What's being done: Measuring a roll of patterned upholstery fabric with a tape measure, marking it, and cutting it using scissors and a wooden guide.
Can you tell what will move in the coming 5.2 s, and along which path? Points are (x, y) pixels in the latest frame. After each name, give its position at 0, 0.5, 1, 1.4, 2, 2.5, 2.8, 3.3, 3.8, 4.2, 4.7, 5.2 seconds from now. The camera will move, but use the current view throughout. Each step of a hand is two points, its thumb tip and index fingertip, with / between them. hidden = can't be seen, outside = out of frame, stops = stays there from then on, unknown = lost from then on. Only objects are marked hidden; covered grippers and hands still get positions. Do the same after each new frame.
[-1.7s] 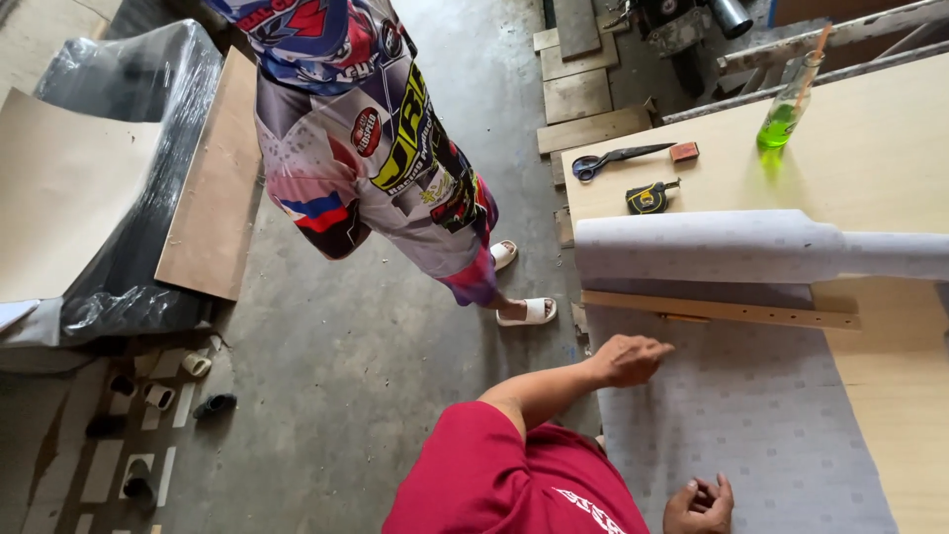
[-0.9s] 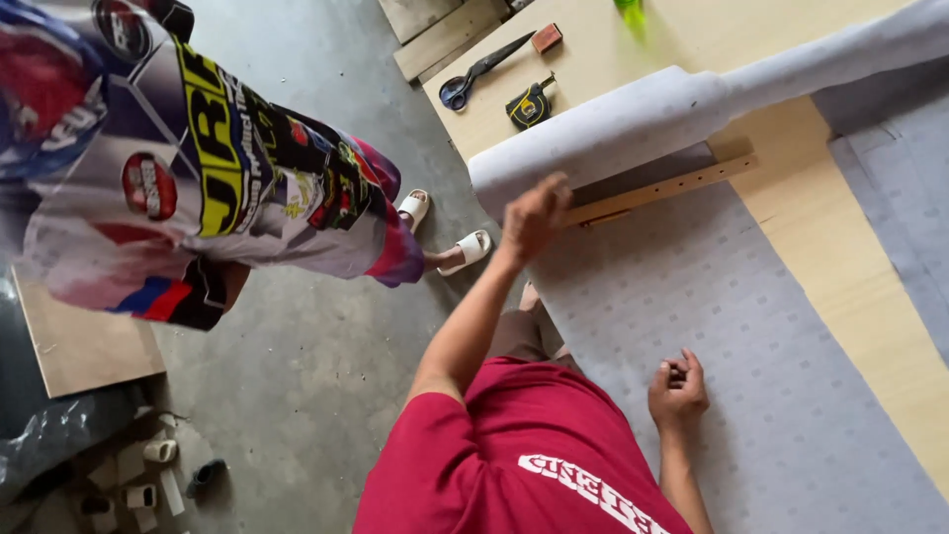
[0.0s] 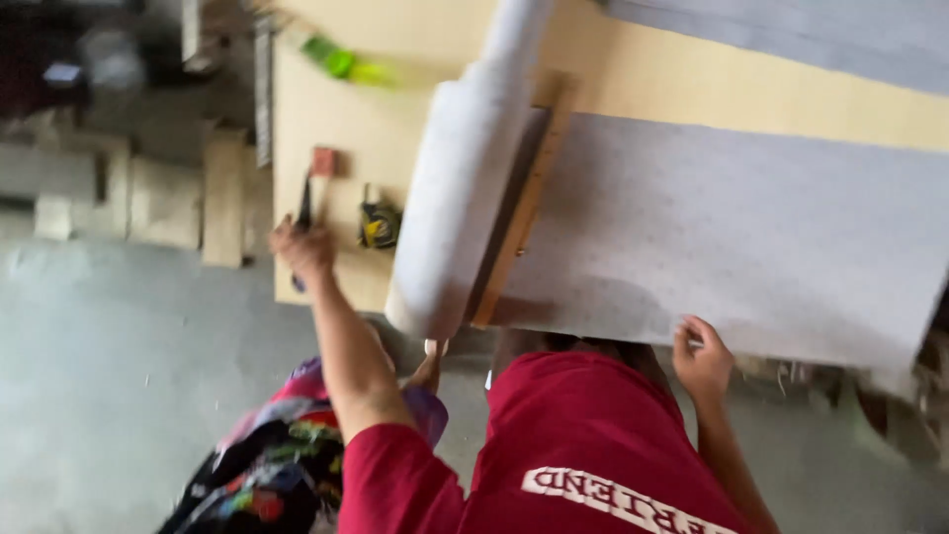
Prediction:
large black scissors: (304, 223) (270, 229) (581, 336) (620, 366) (621, 396) (612, 382) (609, 378) (609, 386) (619, 397) (620, 392) (595, 382) (583, 371)
roll of gray patterned fabric: (638, 223) (638, 223) (638, 223) (638, 223) (638, 223) (638, 223) (638, 223) (638, 223) (638, 223) (638, 223) (670, 318) (640, 345)
left hand: (312, 218)/(287, 210) (279, 232)/(258, 228) (581, 312)/(582, 295) (627, 374)/(610, 351) (604, 367)/(610, 370) (594, 363)/(596, 360) (592, 371)/(597, 374) (545, 334)/(547, 332) (535, 317)/(525, 311) (546, 321)/(538, 319) (561, 320)/(557, 325) (574, 329)/(568, 340)
right hand: (680, 330)/(688, 317) (672, 336)/(678, 326) (644, 403)/(631, 410) (636, 444)/(625, 429) (651, 442)/(641, 438) (641, 423)/(631, 425) (623, 422)/(633, 433) (624, 421)/(633, 434) (619, 437)/(633, 448) (627, 424)/(634, 445) (589, 427)/(589, 439) (560, 407)/(576, 432)

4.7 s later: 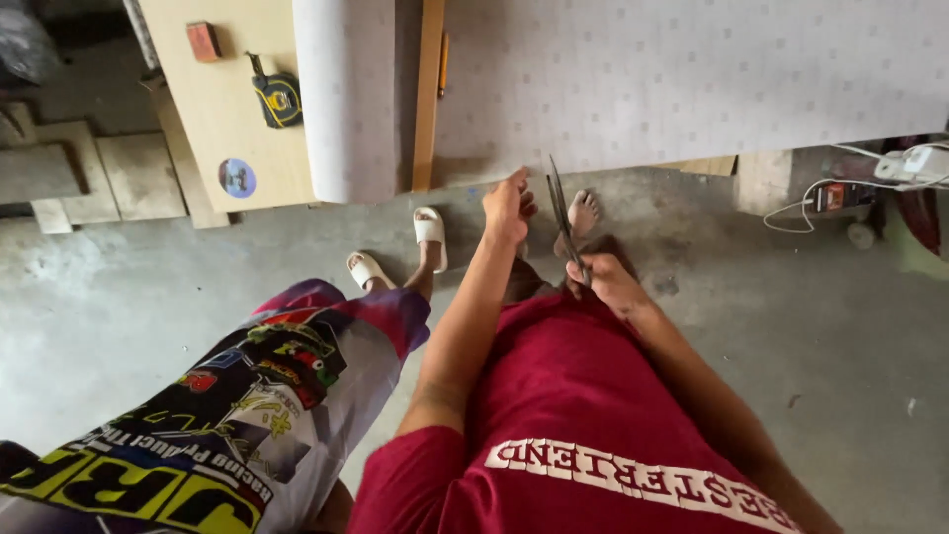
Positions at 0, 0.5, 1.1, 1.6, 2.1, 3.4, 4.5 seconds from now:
large black scissors: (564, 220) (543, 207) (542, 206) (542, 208) (541, 208) (539, 189) (537, 166)
roll of gray patterned fabric: (601, 86) (552, 110) (556, 113) (563, 85) (560, 101) (542, 111) (558, 74)
right hand: (564, 269)/(570, 283) (526, 252)/(549, 275) (522, 252)/(549, 273) (523, 254)/(552, 278) (520, 255)/(552, 275) (515, 237)/(542, 255) (512, 212)/(538, 229)

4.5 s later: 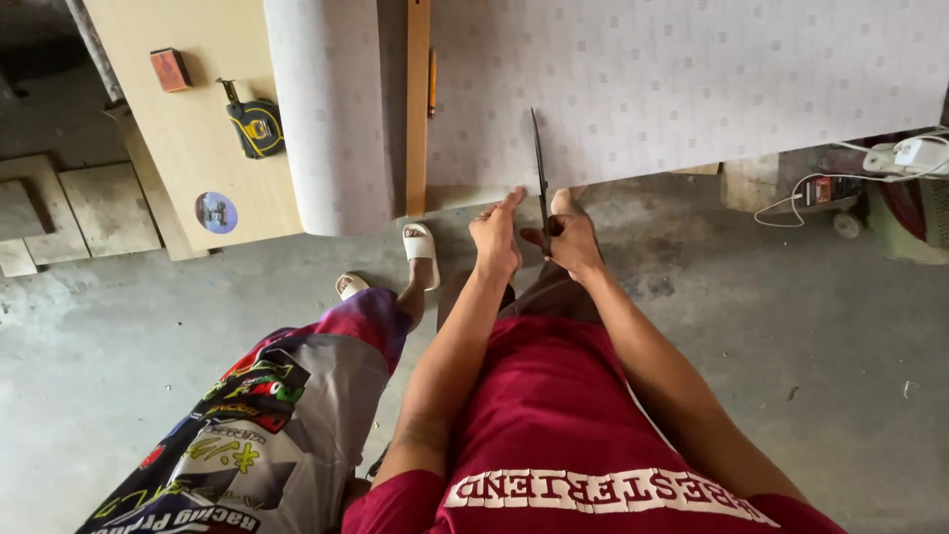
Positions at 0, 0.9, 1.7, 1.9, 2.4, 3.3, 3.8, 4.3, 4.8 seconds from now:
large black scissors: (543, 182) (541, 167) (538, 150) (538, 150) (535, 136) (533, 123) (530, 106) (529, 94) (528, 85)
roll of gray patterned fabric: (586, 92) (584, 91) (595, 78) (592, 76) (592, 67) (599, 49) (599, 46) (598, 43) (603, 35)
right hand: (519, 232)/(546, 247) (518, 213)/(545, 231) (522, 202)/(543, 216) (524, 202)/(546, 215) (531, 192)/(542, 201) (529, 176)/(536, 185) (530, 162)/(533, 172) (525, 146)/(534, 160) (523, 138)/(537, 152)

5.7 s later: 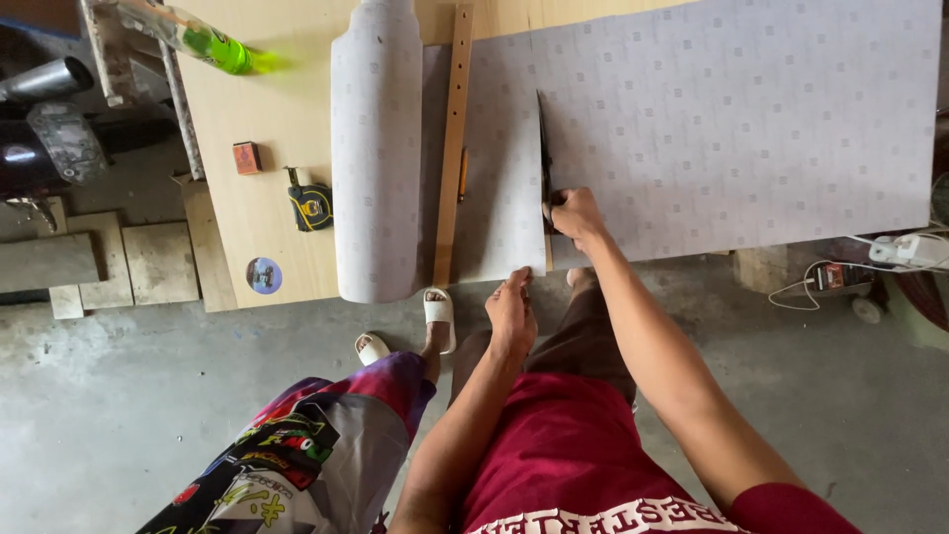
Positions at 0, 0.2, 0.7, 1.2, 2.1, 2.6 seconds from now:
large black scissors: (546, 159) (545, 157) (544, 150) (541, 142) (539, 127) (537, 117)
right hand: (536, 204)/(543, 209) (537, 201)/(546, 209) (535, 192)/(548, 203) (531, 187)/(541, 195) (531, 172)/(543, 182) (537, 167)/(553, 171)

